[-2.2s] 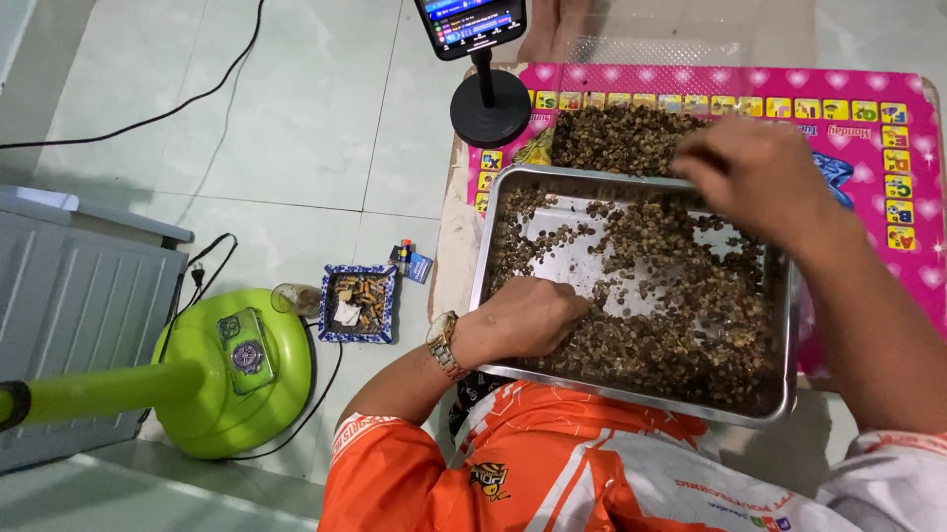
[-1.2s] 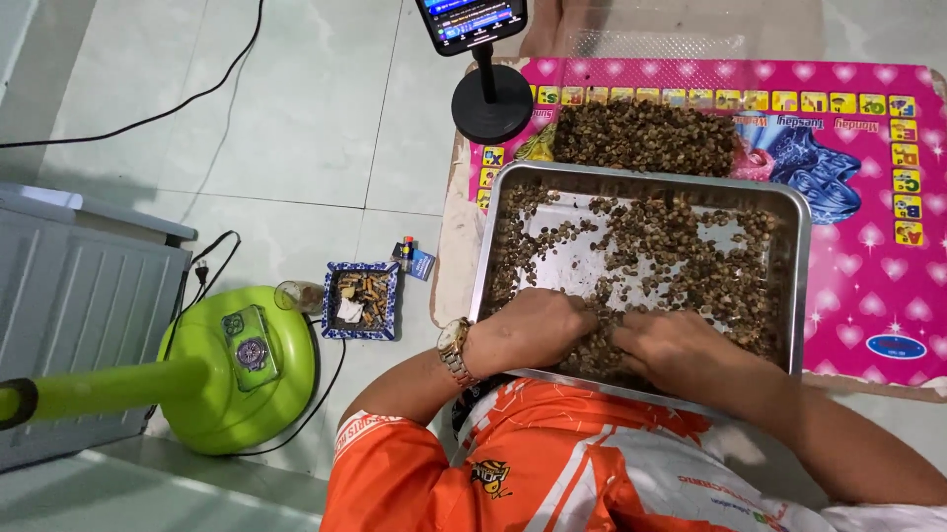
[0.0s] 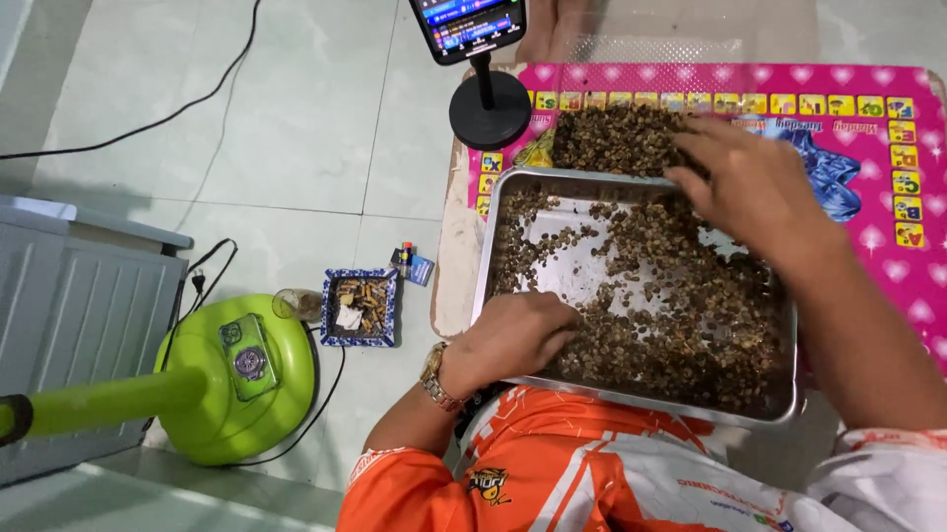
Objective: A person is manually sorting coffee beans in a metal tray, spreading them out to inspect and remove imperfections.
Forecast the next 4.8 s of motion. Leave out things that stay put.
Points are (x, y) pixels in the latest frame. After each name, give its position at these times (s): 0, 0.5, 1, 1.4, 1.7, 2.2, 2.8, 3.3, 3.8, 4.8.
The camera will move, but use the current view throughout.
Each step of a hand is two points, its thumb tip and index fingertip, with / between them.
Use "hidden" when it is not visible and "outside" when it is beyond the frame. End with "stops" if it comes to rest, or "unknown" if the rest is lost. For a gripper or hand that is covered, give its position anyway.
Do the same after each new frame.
loose brown coffee beans: (658, 313) (651, 291) (650, 292) (655, 314) (655, 314) (651, 299) (650, 318) (647, 320) (648, 308) (637, 313)
left hand: (565, 335)/(571, 325) (543, 307)/(544, 289) (552, 318)/(553, 295) (552, 321)/(550, 297) (554, 325)/(553, 298) (552, 321)/(554, 298) (552, 319)/(551, 297) (543, 310)/(555, 289) (586, 335)/(602, 283) (564, 262)/(579, 268)
right hand: (677, 165)/(678, 132) (614, 361)/(599, 325) (617, 315)/(616, 317) (676, 152)/(674, 148) (667, 174)/(669, 126) (599, 359)/(592, 344) (652, 221)/(652, 220) (623, 259)/(617, 230) (676, 356)/(684, 279) (618, 268)/(613, 269)

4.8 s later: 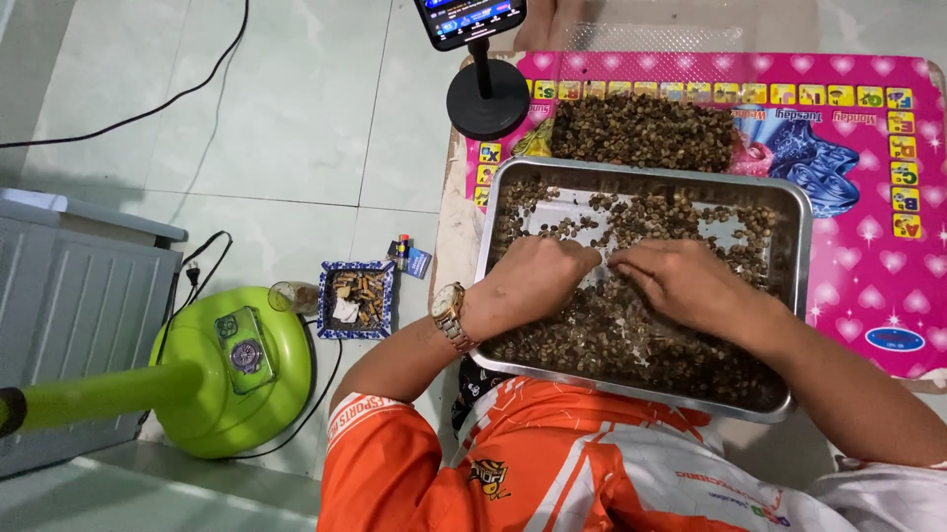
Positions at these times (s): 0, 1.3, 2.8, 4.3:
left hand: (566, 258)/(581, 264) (577, 288)/(574, 294) (599, 264)/(608, 262) (590, 297)/(590, 287)
right hand: (621, 264)/(616, 266) (636, 268)/(615, 264) (623, 270)/(616, 268) (634, 328)/(628, 311)

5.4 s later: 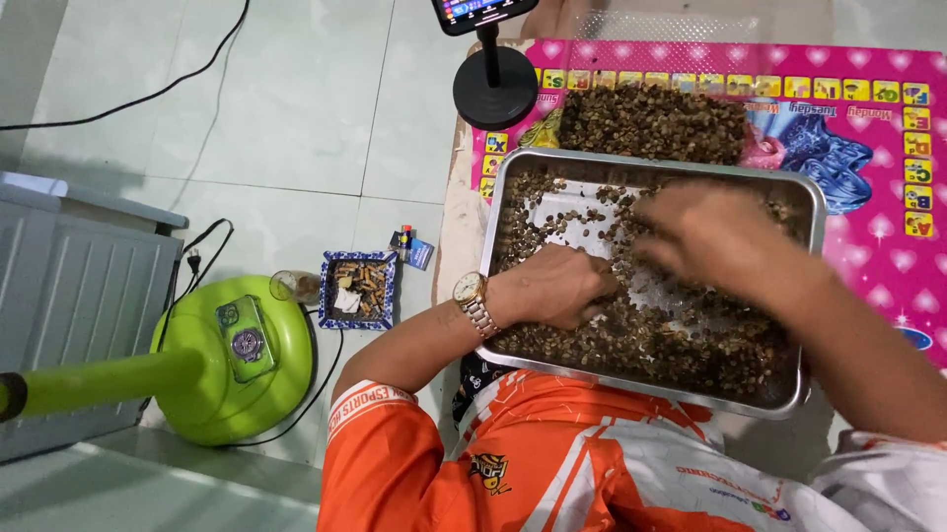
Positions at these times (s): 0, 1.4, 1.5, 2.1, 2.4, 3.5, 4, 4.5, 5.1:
left hand: (592, 303)/(585, 294) (581, 276)/(579, 280) (581, 276)/(578, 280) (591, 274)/(589, 270) (592, 294)/(594, 280) (588, 284)/(589, 281) (578, 271)/(586, 272) (590, 277)/(589, 273) (594, 287)/(587, 275)
right hand: (645, 248)/(637, 205) (697, 151)/(694, 149) (701, 134)/(699, 122) (643, 306)/(654, 257) (634, 312)/(628, 300) (674, 172)/(674, 140) (639, 321)/(632, 291) (631, 321)/(633, 329) (654, 251)/(651, 253)

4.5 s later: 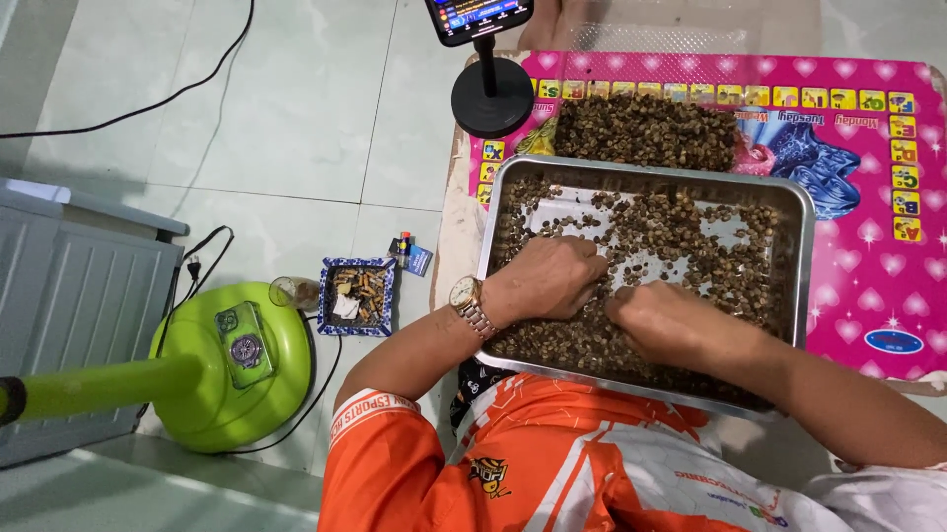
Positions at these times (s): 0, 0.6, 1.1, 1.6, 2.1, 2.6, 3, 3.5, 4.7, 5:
loose brown coffee beans: (642, 296) (649, 313) (653, 308) (646, 293) (646, 312) (655, 307) (655, 307) (643, 314) stops
left hand: (587, 280)/(586, 276) (592, 289)/(585, 278) (594, 295)/(585, 281) (579, 292)/(580, 279) (577, 286)/(582, 274) (582, 288)/(575, 283) (577, 283)/(586, 287) (581, 252)/(590, 254) (588, 261)/(576, 242) (577, 282)/(582, 263)
right hand: (628, 324)/(631, 331) (650, 254)/(647, 256) (664, 225)/(658, 183) (619, 344)/(604, 320) (645, 267)/(639, 268) (691, 126)/(684, 121) (661, 206)/(642, 198) (620, 255)/(616, 237) (612, 274)/(620, 237) (610, 294)/(606, 278)

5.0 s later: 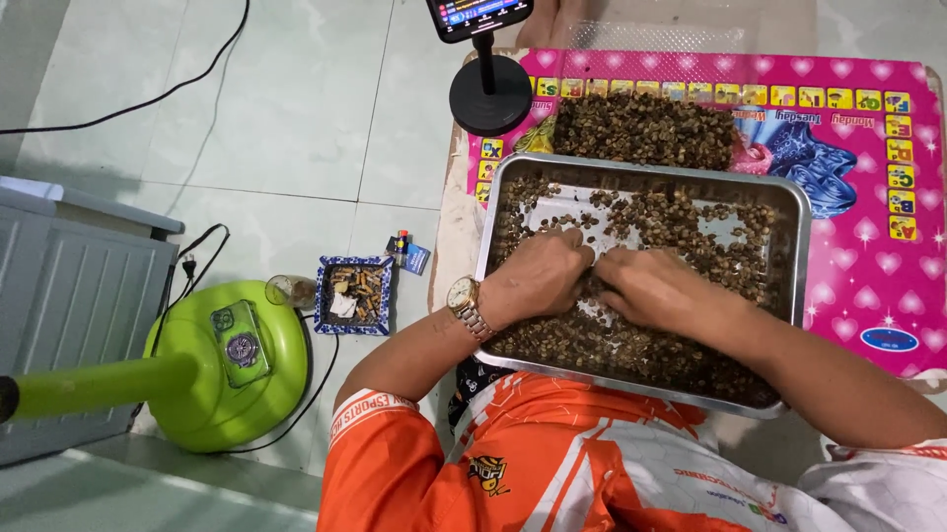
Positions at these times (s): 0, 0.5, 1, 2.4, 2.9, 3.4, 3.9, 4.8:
left hand: (574, 281)/(579, 262) (564, 259)/(580, 256) (567, 256)/(576, 262) (578, 274)/(576, 269) (578, 269)/(576, 270) (575, 282)/(578, 275) (574, 279)/(569, 280) (579, 303)/(582, 284)
right hand: (607, 293)/(603, 278) (617, 276)/(614, 273) (675, 122)/(670, 112) (609, 300)/(604, 304) (677, 120)/(679, 114) (610, 336)/(613, 301) (614, 319)/(599, 310) (660, 170)/(651, 140)

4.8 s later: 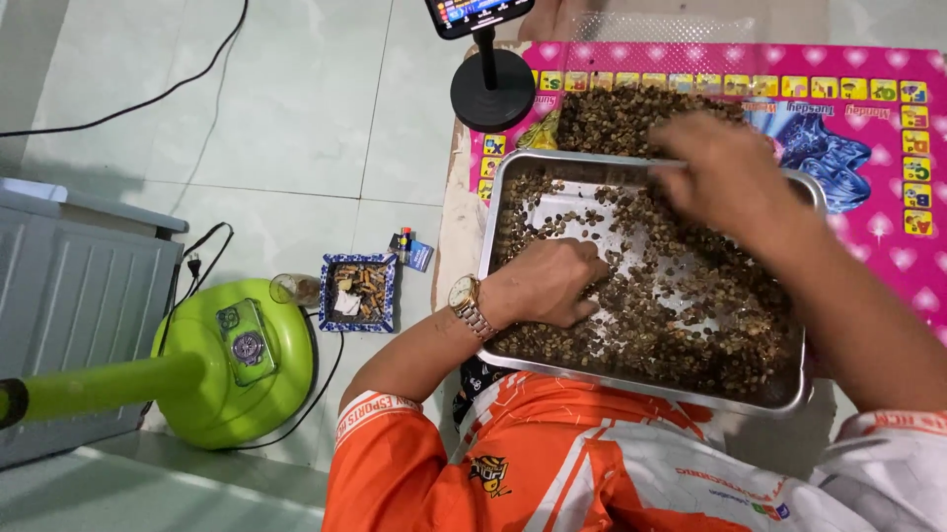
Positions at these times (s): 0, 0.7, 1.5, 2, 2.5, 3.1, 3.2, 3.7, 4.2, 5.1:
loose brown coffee beans: (654, 303) (631, 308) (638, 301) (632, 300) (622, 299) (639, 298) (641, 299) (643, 292) (633, 292) (630, 287)
left hand: (585, 299)/(588, 280) (538, 331)/(546, 279) (600, 293)/(616, 300) (588, 273)/(618, 263) (576, 239)/(570, 208) (619, 332)/(616, 302) (603, 334)/(628, 307) (611, 298)/(605, 301) (600, 306)/(575, 320) (568, 316)/(578, 316)
right hand: (666, 163)/(657, 133) (688, 379)/(690, 318) (645, 312)/(644, 305) (674, 290)/(677, 249) (673, 295)/(689, 241) (661, 340)/(660, 286) (652, 354)/(652, 301) (648, 344)/(648, 333) (643, 355)/(639, 319) (632, 344)/(628, 332)

